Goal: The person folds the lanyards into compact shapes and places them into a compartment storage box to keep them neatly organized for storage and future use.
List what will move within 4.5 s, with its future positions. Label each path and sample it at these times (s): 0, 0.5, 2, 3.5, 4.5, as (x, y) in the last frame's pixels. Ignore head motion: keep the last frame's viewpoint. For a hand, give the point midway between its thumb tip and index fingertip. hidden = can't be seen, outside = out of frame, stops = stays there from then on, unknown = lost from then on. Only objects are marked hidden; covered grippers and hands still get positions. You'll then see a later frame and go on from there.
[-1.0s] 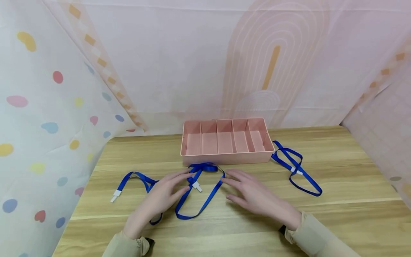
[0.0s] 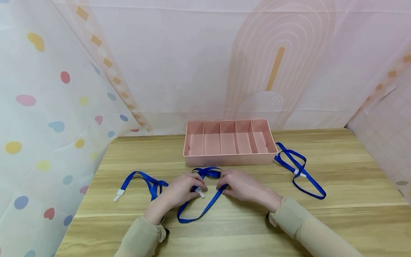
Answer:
blue lanyard with white clip: (205, 191) (213, 193) (230, 194) (240, 207) (241, 208)
left hand: (194, 192) (197, 193) (180, 190) (163, 209) (197, 202)
right hand: (210, 191) (224, 191) (264, 187) (291, 204) (265, 198)

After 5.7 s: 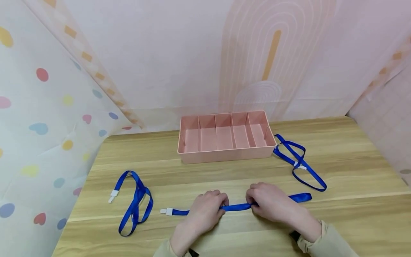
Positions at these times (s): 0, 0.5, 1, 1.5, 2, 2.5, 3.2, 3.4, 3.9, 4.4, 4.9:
blue lanyard with white clip: (237, 207) (238, 209) (240, 202) (243, 183) (239, 165) (240, 167) (242, 166) (244, 168) (237, 176) (234, 176) (231, 177)
left hand: (217, 208) (216, 210) (223, 201) (224, 189) (221, 170) (220, 172) (227, 176) (229, 179) (228, 179) (226, 177) (221, 175)
right hand: (242, 205) (242, 206) (240, 197) (240, 178) (232, 160) (231, 164) (241, 154) (240, 155) (232, 160) (227, 164) (223, 171)

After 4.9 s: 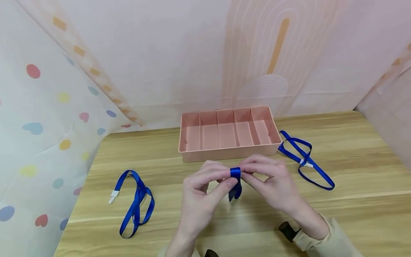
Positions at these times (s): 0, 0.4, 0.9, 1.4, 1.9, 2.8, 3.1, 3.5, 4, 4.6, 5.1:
blue lanyard with white clip: (236, 178) (230, 182) (226, 181) (222, 180) (222, 180) (241, 165) (249, 159) (250, 159) (251, 158) stops
left hand: (226, 177) (223, 172) (215, 166) (213, 164) (210, 162) (221, 158) (232, 163) (237, 168) (240, 174) stops
right hand: (227, 173) (223, 177) (218, 180) (212, 187) (213, 187) (230, 171) (239, 167) (240, 163) (241, 159) (240, 158) (241, 155)

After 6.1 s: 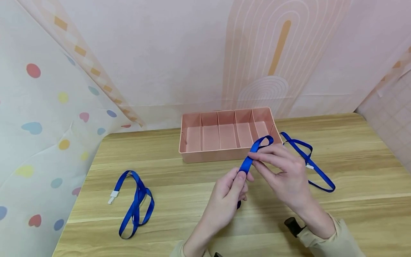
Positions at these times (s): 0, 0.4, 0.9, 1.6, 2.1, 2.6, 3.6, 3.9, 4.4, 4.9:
blue lanyard with white clip: (249, 161) (247, 167) (249, 172) (249, 171) (238, 172) (233, 177) (229, 179) stops
left hand: (240, 176) (241, 175) (240, 177) (237, 178) (228, 171) (221, 167) (217, 163) (219, 165) stops
right hand: (239, 156) (242, 156) (247, 155) (246, 155) (233, 162) (228, 172) (222, 178) stops

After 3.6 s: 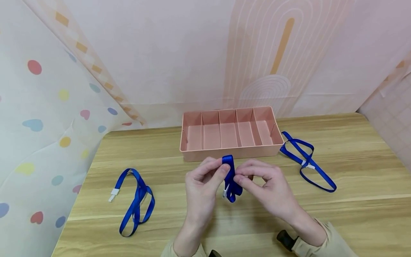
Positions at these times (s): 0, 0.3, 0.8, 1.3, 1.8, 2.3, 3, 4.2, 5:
blue lanyard with white clip: (231, 178) (231, 179) (231, 179) (231, 180) (237, 173) (247, 158) (244, 165) (247, 166) (247, 176)
left hand: (219, 163) (220, 164) (220, 164) (222, 164) (222, 164) (235, 169) (231, 168) (236, 171) (239, 175)
right hand: (223, 177) (223, 179) (223, 179) (223, 179) (228, 173) (237, 163) (237, 164) (237, 163) (239, 166)

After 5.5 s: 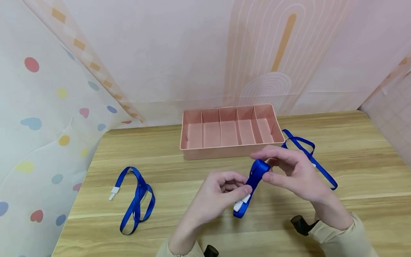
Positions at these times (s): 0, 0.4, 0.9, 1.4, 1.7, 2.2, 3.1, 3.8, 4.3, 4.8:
blue lanyard with white clip: (252, 186) (254, 186) (255, 188) (255, 187) (256, 185) (255, 184) (257, 183) (254, 175) stops
left hand: (241, 188) (242, 190) (244, 192) (244, 189) (246, 188) (244, 186) (245, 186) (245, 180) stops
right hand: (247, 165) (251, 169) (254, 172) (254, 169) (254, 167) (256, 168) (256, 167) (248, 157) (246, 155) (251, 159)

